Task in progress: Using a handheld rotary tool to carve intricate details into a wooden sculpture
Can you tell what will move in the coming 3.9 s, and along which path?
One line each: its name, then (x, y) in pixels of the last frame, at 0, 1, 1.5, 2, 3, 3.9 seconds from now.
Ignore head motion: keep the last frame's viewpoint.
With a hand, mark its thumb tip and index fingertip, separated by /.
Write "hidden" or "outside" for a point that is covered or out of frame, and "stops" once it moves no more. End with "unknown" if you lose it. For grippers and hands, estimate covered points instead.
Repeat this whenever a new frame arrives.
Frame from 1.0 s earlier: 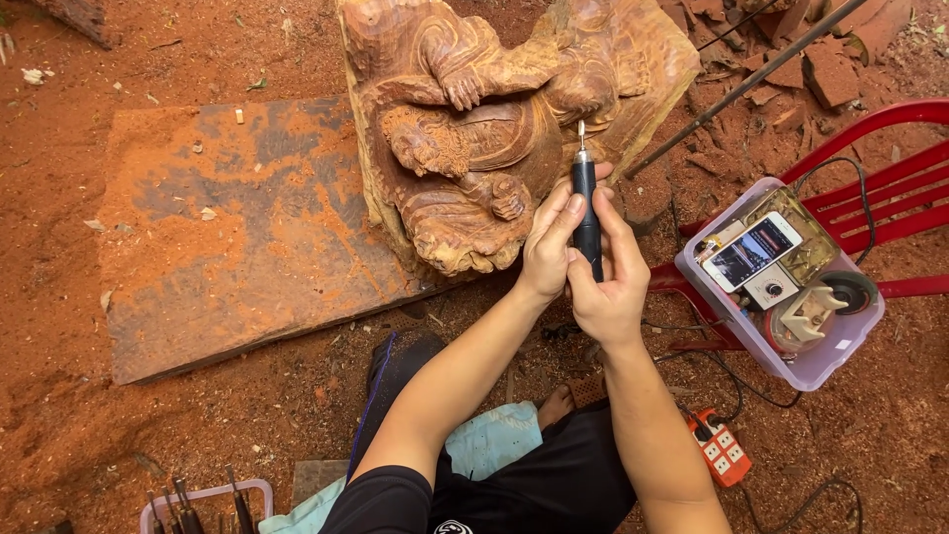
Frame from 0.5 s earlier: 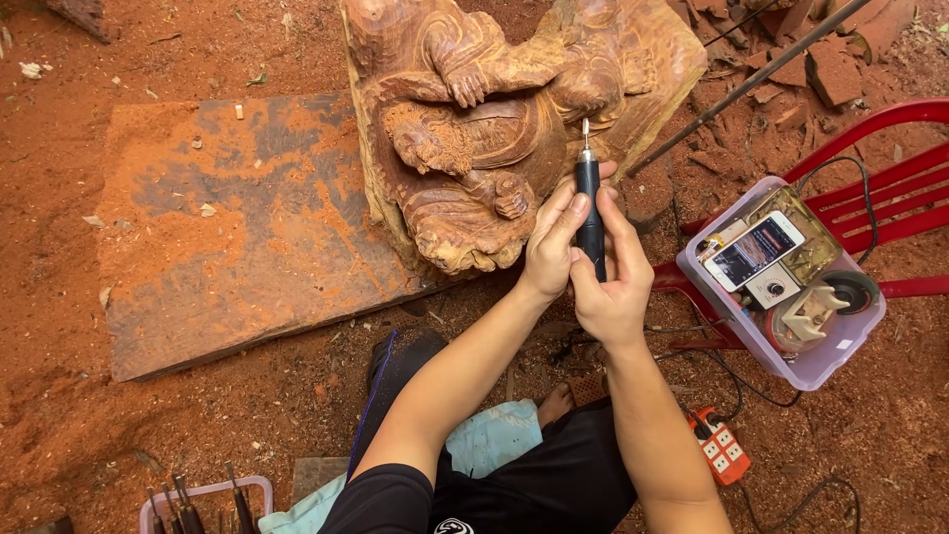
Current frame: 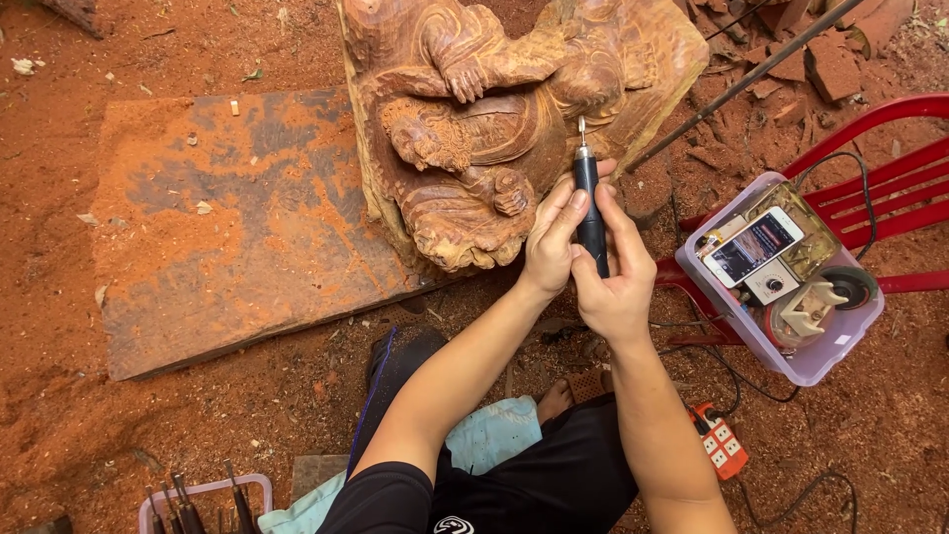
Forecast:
black handheld rotary tool: (589, 205) (603, 210) (616, 219) (613, 202) stops
left hand: (589, 193)/(619, 179) (592, 183)/(622, 187) (604, 194)/(638, 191) (598, 171)/(624, 167) (612, 181)/(634, 187) (603, 176)/(627, 180)
right hand: (577, 246)/(602, 191) (594, 252)/(612, 183) (610, 264)/(625, 193) (620, 245)/(626, 171) (624, 249)/(634, 176) (631, 249)/(641, 178)

